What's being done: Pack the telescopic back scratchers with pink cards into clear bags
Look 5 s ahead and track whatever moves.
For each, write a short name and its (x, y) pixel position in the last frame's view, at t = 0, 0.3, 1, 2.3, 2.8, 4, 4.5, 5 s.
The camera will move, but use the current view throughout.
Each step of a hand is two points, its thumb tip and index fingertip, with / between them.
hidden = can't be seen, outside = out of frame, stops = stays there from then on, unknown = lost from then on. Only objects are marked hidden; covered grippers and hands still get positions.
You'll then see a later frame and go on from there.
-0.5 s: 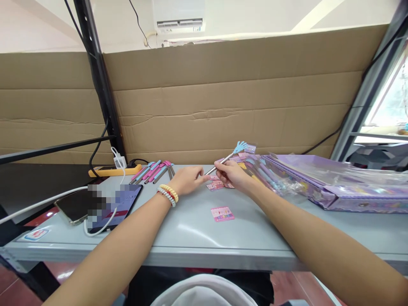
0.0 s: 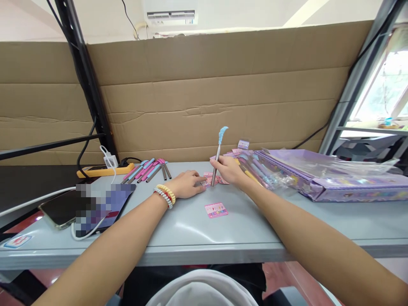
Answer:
telescopic back scratcher with blue claw: (217, 156) (217, 155) (222, 162) (244, 148) (227, 146) (215, 167) stops
left hand: (205, 188)/(207, 181) (204, 185)/(198, 190) (201, 173)/(203, 174) (151, 157)/(149, 159) (181, 156)/(176, 161) (165, 169)/(161, 171) (160, 173)/(157, 172) (161, 172)/(158, 171)
right hand: (211, 160)/(218, 169) (209, 161)/(217, 169) (207, 157)/(205, 168) (340, 125)/(329, 138) (272, 119)/(252, 136) (201, 165)/(202, 172) (200, 166)/(201, 174) (200, 167)/(201, 176)

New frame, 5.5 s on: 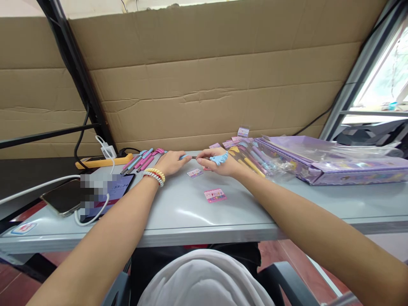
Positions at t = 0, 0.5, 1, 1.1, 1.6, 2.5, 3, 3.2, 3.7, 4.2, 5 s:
telescopic back scratcher with blue claw: (209, 158) (212, 151) (213, 149) (214, 148) (217, 148) (214, 150) (216, 148) (215, 149) (216, 147) (208, 148) (204, 153)
left hand: (190, 157)/(185, 162) (186, 155)/(183, 161) (184, 152)/(181, 161) (184, 152)/(181, 161) (187, 152)/(177, 164) (191, 155)/(175, 168) (191, 158)/(179, 166) (190, 158)/(178, 167) (193, 157)/(190, 162) (187, 157)/(179, 166) (187, 161)/(180, 168)
right hand: (198, 160)/(197, 164) (212, 136)/(201, 154) (215, 134)/(204, 150) (216, 134)/(205, 148) (217, 140)/(209, 146) (214, 143)/(208, 148) (217, 142)/(209, 146) (216, 143)/(209, 148) (218, 137)/(213, 144) (216, 148)/(225, 141) (212, 148)/(217, 143)

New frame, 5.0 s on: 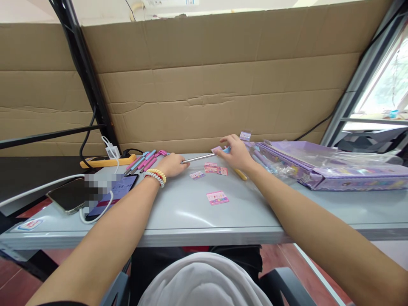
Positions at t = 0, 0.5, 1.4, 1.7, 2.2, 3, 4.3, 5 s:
left hand: (190, 163)/(182, 170) (187, 164)/(180, 168) (183, 164)/(175, 169) (185, 168)/(175, 171) (188, 162)/(186, 164) (189, 160)/(183, 164) (186, 164)/(184, 169) (188, 163)/(188, 163)
right hand: (215, 151)/(219, 146) (212, 157)/(216, 161) (215, 155)/(219, 161) (214, 155)/(222, 161) (218, 158)/(222, 163) (215, 156)/(218, 160) (217, 158)/(218, 163) (212, 161)/(225, 168)

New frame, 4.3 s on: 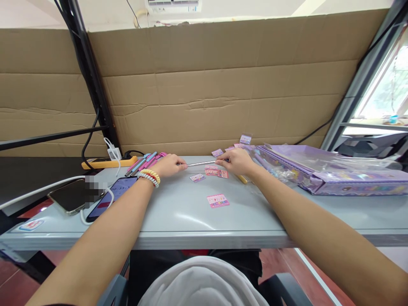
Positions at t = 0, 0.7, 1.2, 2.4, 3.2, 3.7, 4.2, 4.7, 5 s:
left hand: (187, 167)/(185, 172) (188, 165)/(188, 165) (189, 165)/(189, 165) (192, 169)/(188, 170) (188, 170)/(183, 172) (188, 168)/(183, 175) (188, 160)/(188, 161) (183, 159)/(183, 163) (183, 158)/(183, 161)
right hand: (217, 161)/(219, 166) (212, 164)/(226, 170) (211, 164)/(227, 171) (212, 166)/(227, 170) (211, 165)/(225, 172) (212, 164)/(222, 170) (213, 162)/(223, 170) (215, 159)/(228, 166) (215, 159)/(228, 167)

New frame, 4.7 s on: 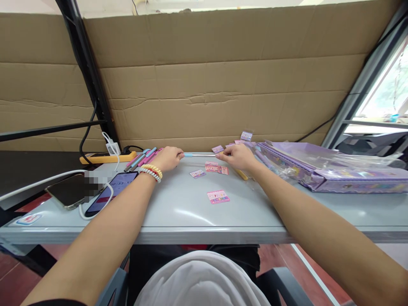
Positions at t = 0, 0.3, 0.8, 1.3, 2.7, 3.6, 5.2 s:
telescopic back scratcher with blue claw: (209, 155) (209, 155) (206, 161) (199, 136) (180, 144) (183, 147) (190, 149)
light blue handle grip: (185, 155) (185, 153) (183, 168) (187, 169) (209, 151) (211, 155) (220, 151)
left hand: (183, 155)/(183, 159) (183, 154)/(183, 156) (198, 167)/(195, 174) (201, 150)/(197, 154) (166, 132)/(167, 140) (175, 136)/(176, 144) (163, 140)/(161, 147)
right hand: (216, 155)/(228, 162) (215, 155)/(228, 163) (214, 158)/(221, 159) (215, 147)/(217, 141) (210, 152)/(212, 159) (210, 154)/(216, 164) (214, 150)/(226, 158)

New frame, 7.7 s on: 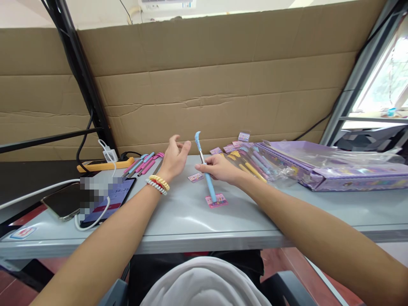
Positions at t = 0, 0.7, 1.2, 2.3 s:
telescopic back scratcher with blue claw: (205, 167) (205, 156) (196, 164) (187, 169)
light blue handle grip: (210, 186) (193, 160) hidden hidden
left hand: (188, 142)/(183, 139) (197, 159)/(186, 172) (196, 165)/(193, 172) (188, 170)/(186, 173)
right hand: (194, 167)/(208, 173) (215, 145)/(215, 154) (206, 156)/(214, 169) (216, 180)/(224, 176)

